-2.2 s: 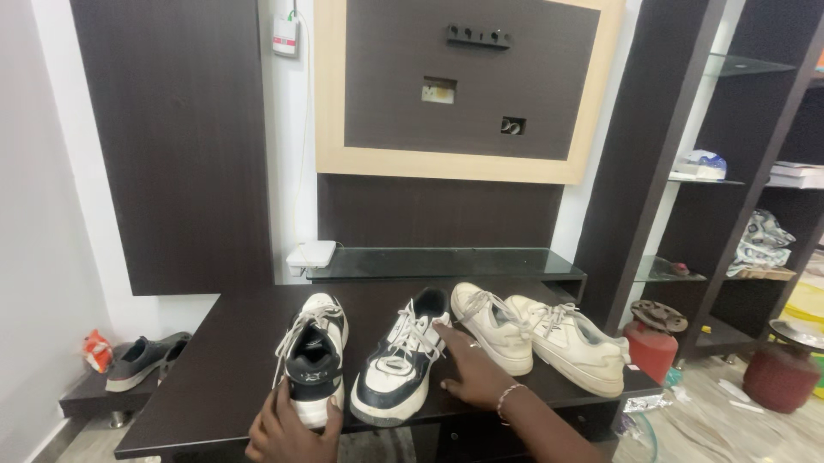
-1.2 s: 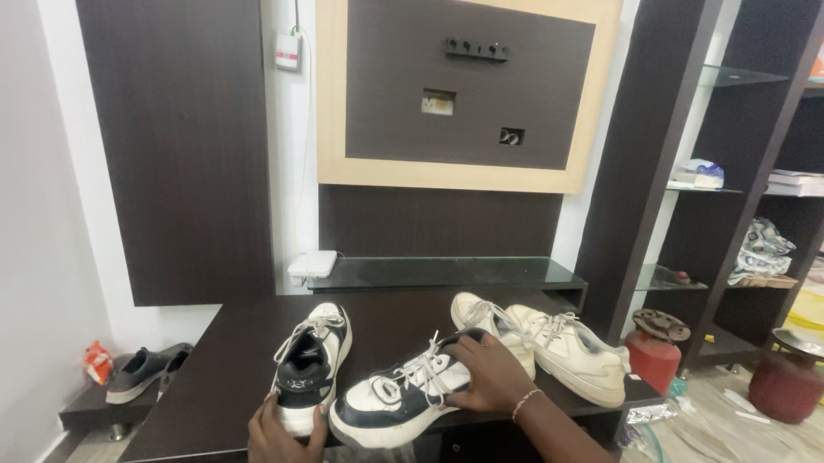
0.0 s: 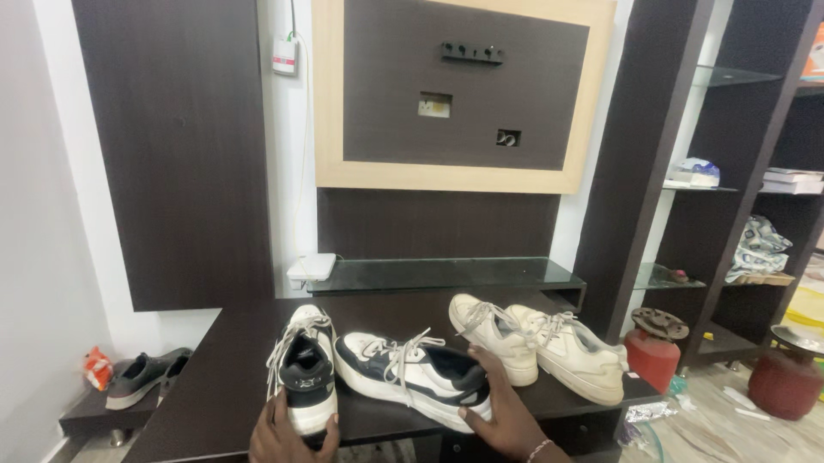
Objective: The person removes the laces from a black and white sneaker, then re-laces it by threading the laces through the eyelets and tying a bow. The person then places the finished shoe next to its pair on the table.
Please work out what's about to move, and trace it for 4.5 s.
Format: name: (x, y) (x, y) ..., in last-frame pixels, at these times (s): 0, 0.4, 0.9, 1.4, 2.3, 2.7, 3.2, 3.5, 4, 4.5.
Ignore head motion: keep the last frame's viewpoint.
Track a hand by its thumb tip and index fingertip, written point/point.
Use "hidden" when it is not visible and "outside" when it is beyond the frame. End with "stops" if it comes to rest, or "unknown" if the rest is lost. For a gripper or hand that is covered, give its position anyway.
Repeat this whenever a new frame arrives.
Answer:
black and white sneaker: (306, 367) (306, 366) (302, 365) (298, 354) (301, 339) stops
black and white sneaker: (412, 378) (402, 361) (401, 355) (397, 347) (395, 335) (395, 335) (395, 335) (395, 335) (396, 329) (400, 328)
left hand: (330, 413)/(280, 387) (323, 413)/(275, 391) (320, 417)/(272, 391) (313, 410)/(262, 379) (344, 367)/(312, 338) (429, 414)/(427, 379) (456, 421)/(439, 382) (421, 386)/(391, 338) (409, 385)/(394, 327) (406, 385)/(403, 338)
right hand: (460, 407)/(471, 346) (399, 403)/(436, 351) (398, 422)/(415, 358) (405, 408)/(414, 350) (412, 400)/(403, 338) (438, 399)/(431, 359) (495, 366)/(492, 325) (503, 359)/(520, 315) (487, 368)/(526, 321) (477, 376)/(506, 326)

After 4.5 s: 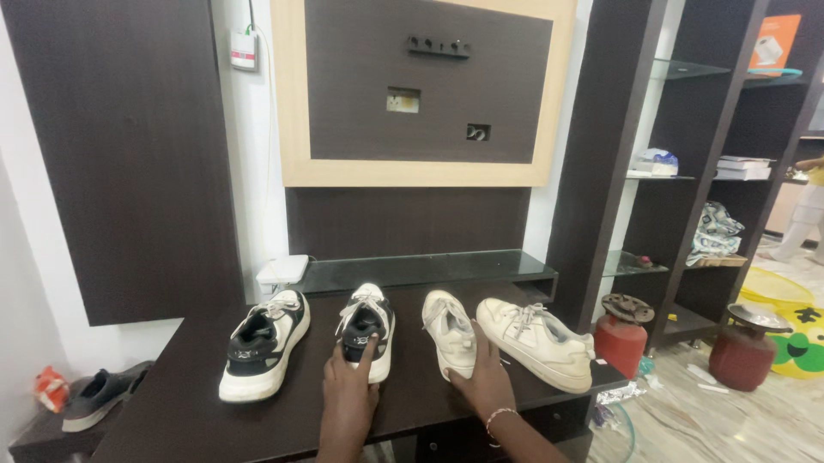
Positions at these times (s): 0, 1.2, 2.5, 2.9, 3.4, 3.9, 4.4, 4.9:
black and white sneaker: (367, 331) (341, 344) (346, 350) stops
off-white sneaker: (449, 333) (418, 338) (422, 337) (421, 336) (417, 338) (413, 339) (408, 341) (406, 343)
off-white sneaker: (537, 343) (537, 343) (535, 338) (517, 340) (475, 343) (468, 338) stops
left hand: (375, 389)/(371, 340) (357, 412)/(362, 339) (440, 397)/(445, 345) (435, 390)/(443, 333) (433, 384)/(432, 335) (436, 381)/(427, 339) (430, 384)/(423, 338) (431, 393)/(411, 343)
right hand: (448, 374)/(476, 322) (422, 382)/(447, 324) (544, 352)/(584, 321) (514, 356)/(564, 330) (483, 369)/(519, 327) (474, 374)/(500, 323) (470, 370)/(497, 321) (467, 364)/(498, 325)

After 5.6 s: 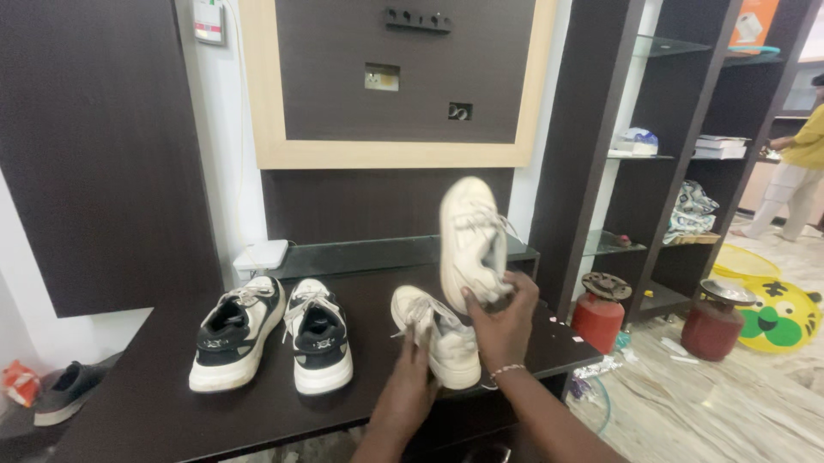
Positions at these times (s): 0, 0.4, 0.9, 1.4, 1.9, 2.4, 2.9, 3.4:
off-white sneaker: (438, 336) (465, 341) (432, 329) (432, 330) (455, 323) stops
off-white sneaker: (472, 247) (388, 304) (379, 335) stops
left hand: (437, 388)/(426, 327) (408, 351)/(376, 313) (391, 365)/(378, 330) (413, 392)/(418, 348) (396, 385)/(404, 347) (406, 398)/(391, 351) (356, 383)/(332, 332) (253, 324)/(253, 300)
right hand: (463, 294)/(506, 273) (396, 343)/(425, 308) (418, 376)/(422, 344) (440, 366)/(452, 323) (451, 353)/(469, 311) (416, 372)/(424, 322) (386, 382)/(395, 322) (410, 331)/(418, 290)

